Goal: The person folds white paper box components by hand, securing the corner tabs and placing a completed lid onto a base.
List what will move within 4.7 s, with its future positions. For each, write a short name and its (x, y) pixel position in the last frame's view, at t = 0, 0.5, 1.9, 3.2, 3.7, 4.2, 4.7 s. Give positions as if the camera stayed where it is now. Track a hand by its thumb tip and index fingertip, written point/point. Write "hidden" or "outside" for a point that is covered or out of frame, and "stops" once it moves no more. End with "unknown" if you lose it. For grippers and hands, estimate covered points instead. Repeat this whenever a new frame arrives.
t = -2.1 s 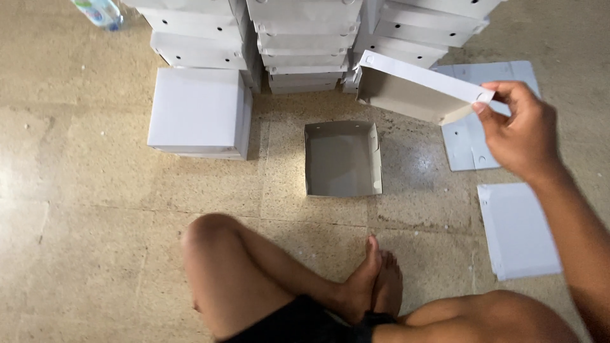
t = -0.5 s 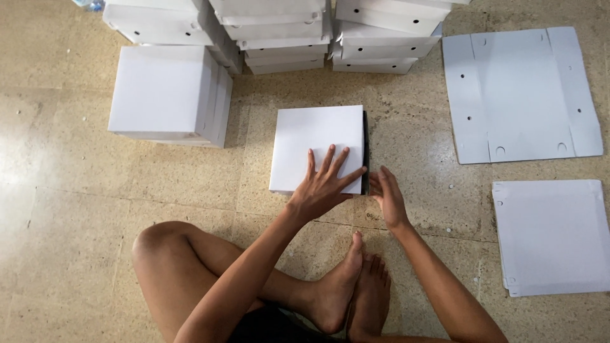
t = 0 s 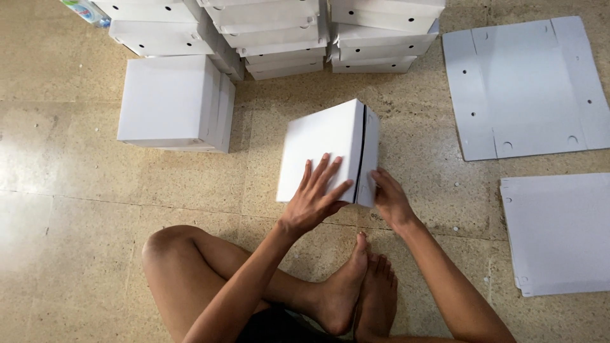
white box lid: (319, 153) (320, 172) (283, 155) (321, 163) (308, 184) (174, 141) (142, 91)
assembled white box base: (365, 157) (348, 189) (329, 157) (269, 196) (324, 235) (213, 189) (176, 142)
left hand: (345, 203)/(353, 181) (306, 224)/(300, 204) (288, 163)/(277, 161) (293, 205)/(274, 176) (291, 239)/(289, 222) (143, 202)/(150, 185) (80, 133)/(83, 124)
right hand: (375, 171)/(362, 164) (372, 173)/(388, 130) (376, 174)/(380, 157) (367, 194)/(359, 171) (345, 180)/(340, 161) (205, 114)/(211, 96) (166, 77)/(177, 74)

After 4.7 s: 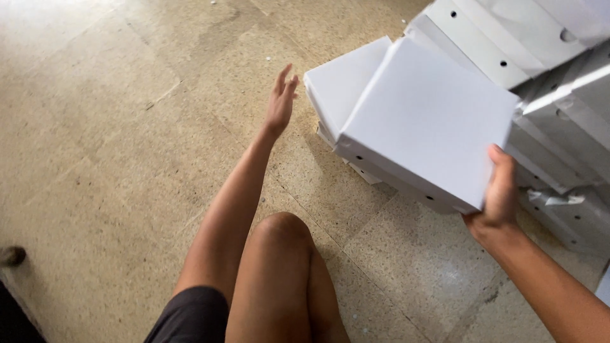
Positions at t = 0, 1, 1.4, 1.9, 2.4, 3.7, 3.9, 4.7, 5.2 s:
white box lid: (429, 122) (352, 79) stops
assembled white box base: (400, 181) (416, 167) hidden hidden hidden hidden hidden hidden hidden
foldable box base sheet with holes: (603, 313) (603, 313) (603, 313) (603, 313) (589, 321) outside outside (526, 338) outside
left hand: (297, 79)/(295, 66) (392, 140)/(371, 106) (454, 317)/(480, 307) (472, 327)/(488, 318) (478, 332)/(496, 325) (488, 341)/(506, 332) (489, 341)/(506, 333) outside/(505, 325) outside/(462, 320)
right hand: (494, 150)/(473, 136) (567, 202)/(557, 197) outside outside outside outside outside unknown

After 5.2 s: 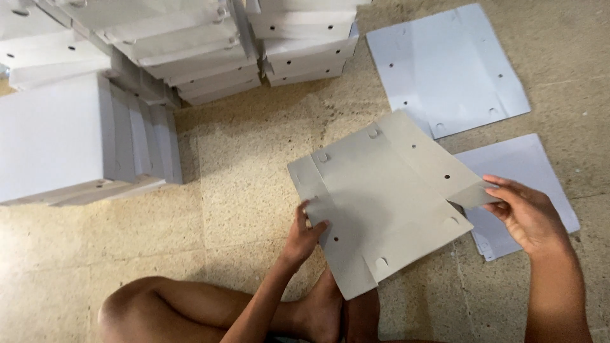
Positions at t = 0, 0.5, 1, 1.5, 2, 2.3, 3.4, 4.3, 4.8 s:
foldable box base sheet with holes: (383, 200) (317, 186) (322, 177) (307, 177) (309, 174) stops
left hand: (322, 219)/(307, 201) (264, 254)/(243, 223) (261, 253)/(262, 224) (280, 238)/(273, 237) (260, 240)/(270, 233) (256, 233)/(263, 232) (293, 235)/(270, 213) (298, 234)/(281, 205) (297, 246)/(285, 219)
right hand: (486, 195)/(485, 182) (386, 221)/(380, 205) (363, 238)/(361, 189) (347, 220)/(344, 216) (355, 224)/(348, 221) (362, 220)/(351, 215) (342, 222)/(357, 198) (336, 225)/(342, 192) (341, 226)/(372, 178)

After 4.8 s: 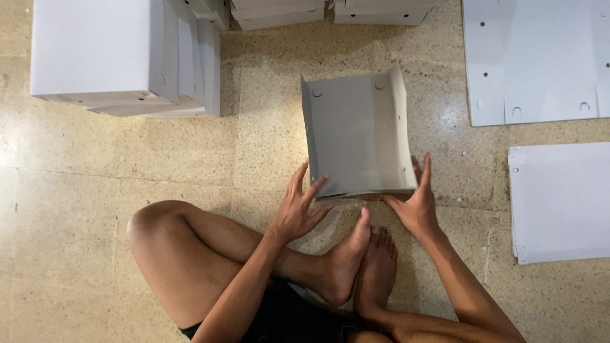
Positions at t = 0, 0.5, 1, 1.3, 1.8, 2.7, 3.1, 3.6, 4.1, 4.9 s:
foldable box base sheet with holes: (353, 138) (344, 142) (332, 146) (328, 148) (326, 152) (319, 153) (323, 172) (297, 180) (305, 186) (306, 180)
left hand: (330, 207)/(325, 178) (357, 212)/(355, 209) (357, 208)/(354, 200) (359, 210)/(354, 199) (359, 203)/(361, 200) (359, 199)/(363, 192) (349, 224)/(355, 212) (364, 160)/(366, 154) (360, 178)/(366, 173) (365, 177)/(368, 174)
right hand: (381, 197)/(430, 155) (378, 193)/(394, 178) (368, 204)/(373, 186) (365, 206)/(371, 190) (366, 203)/(373, 189) (364, 200)/(365, 188) (379, 176)/(385, 160) (368, 184)/(371, 167) (371, 181)/(377, 168) (370, 182)/(381, 169)

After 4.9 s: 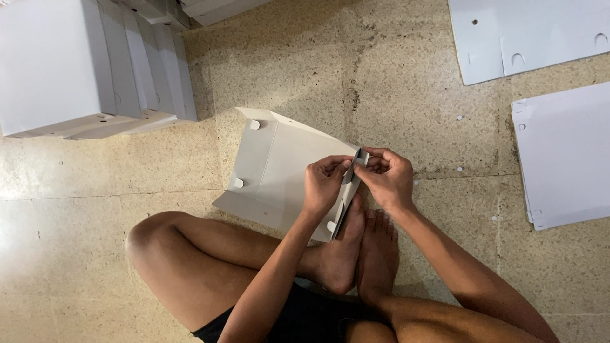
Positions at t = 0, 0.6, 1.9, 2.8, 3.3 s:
foldable box base sheet with holes: (286, 173) (289, 172) (296, 162) (326, 123) (344, 130)
left hand: (348, 161)/(351, 157) (353, 165)/(353, 161) (363, 177)/(372, 158) (300, 193)/(302, 190) (289, 132)/(278, 92)
right hand: (352, 166)/(363, 150) (354, 164)/(365, 150) (373, 167)/(372, 141) (363, 182)/(369, 175) (382, 83)/(396, 53)

